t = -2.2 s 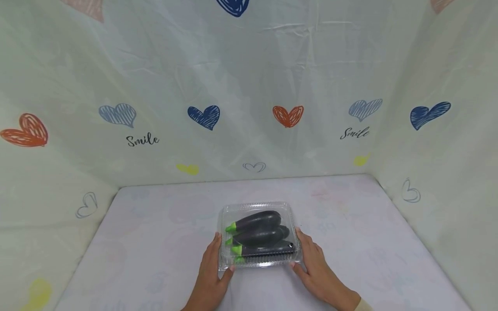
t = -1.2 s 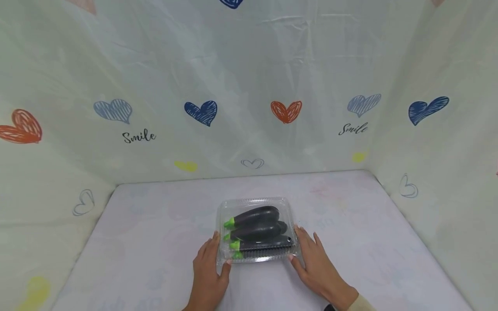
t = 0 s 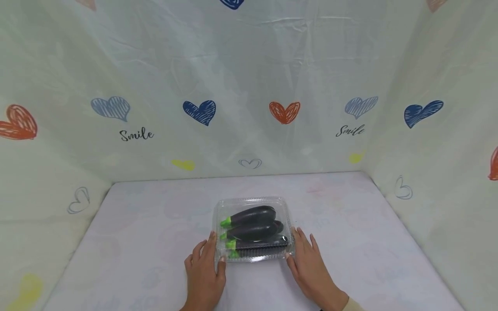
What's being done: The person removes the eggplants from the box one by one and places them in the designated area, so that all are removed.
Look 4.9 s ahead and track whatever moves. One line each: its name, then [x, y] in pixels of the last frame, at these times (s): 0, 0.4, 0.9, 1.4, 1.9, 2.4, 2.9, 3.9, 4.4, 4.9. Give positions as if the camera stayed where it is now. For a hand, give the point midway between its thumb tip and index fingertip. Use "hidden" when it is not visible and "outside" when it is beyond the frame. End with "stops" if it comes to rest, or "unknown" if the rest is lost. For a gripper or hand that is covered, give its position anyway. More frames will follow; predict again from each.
left hand: [216, 247] [216, 248] [215, 249] [215, 247] [212, 243] [207, 236] [209, 237] [208, 242] stops
right hand: [288, 244] [289, 245] [292, 243] [292, 242] [294, 233] [294, 221] [294, 211] [291, 195] [288, 190] [284, 188]

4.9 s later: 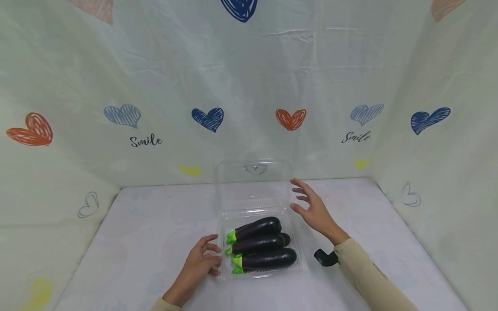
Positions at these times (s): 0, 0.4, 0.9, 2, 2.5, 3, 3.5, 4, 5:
dark purple eggplant: [257, 229] [257, 229] [257, 229] [257, 229] [260, 235] [259, 238] [260, 238] [261, 234] [296, 213]
left hand: [216, 249] [215, 252] [217, 258] stops
right hand: [290, 193] [288, 195] [284, 203] [263, 234] [259, 239] [259, 240] [259, 241] [263, 237] [304, 216]

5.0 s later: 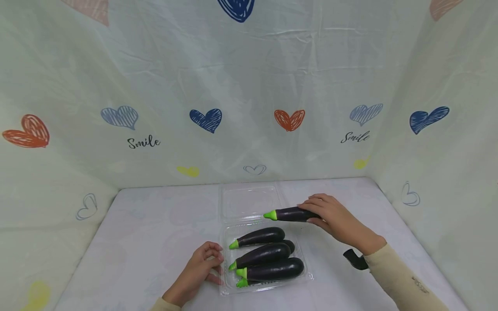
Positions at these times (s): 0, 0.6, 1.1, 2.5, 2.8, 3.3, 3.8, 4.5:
dark purple eggplant: [295, 214] [315, 210] [325, 206] [323, 200] stops
right hand: [303, 217] [323, 213] [332, 208] [330, 201] [329, 199] [328, 201] [307, 208] [277, 233]

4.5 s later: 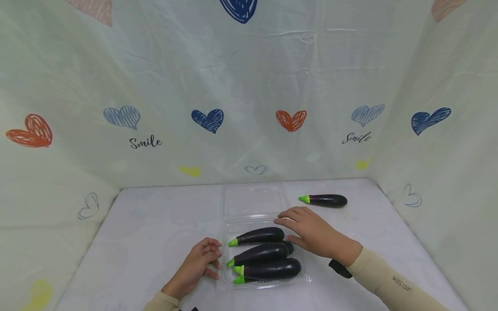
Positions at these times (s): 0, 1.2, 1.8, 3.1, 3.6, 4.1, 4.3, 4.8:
dark purple eggplant: [259, 253] [259, 253] [260, 253] [298, 223] [316, 215] [327, 212] stops
right hand: [278, 234] [264, 254] [264, 254] [308, 225] [326, 218] [340, 216] stops

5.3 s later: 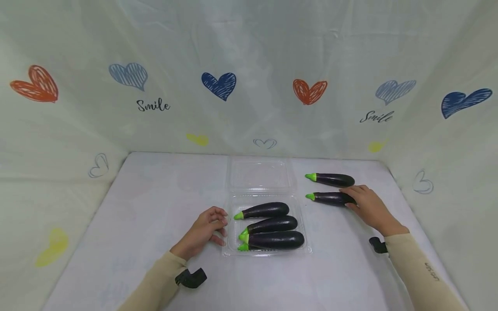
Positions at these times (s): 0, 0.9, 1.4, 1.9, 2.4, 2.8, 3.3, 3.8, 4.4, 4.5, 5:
dark purple eggplant: [274, 240] [274, 240] [274, 240] [273, 241] [273, 241] [278, 228] [301, 214] [323, 207] [339, 203] [340, 203] [340, 211]
right hand: [344, 199] [323, 202] [288, 226] [275, 244] [275, 244] [285, 232] [307, 218] [329, 211] [345, 208] [347, 208] [347, 215]

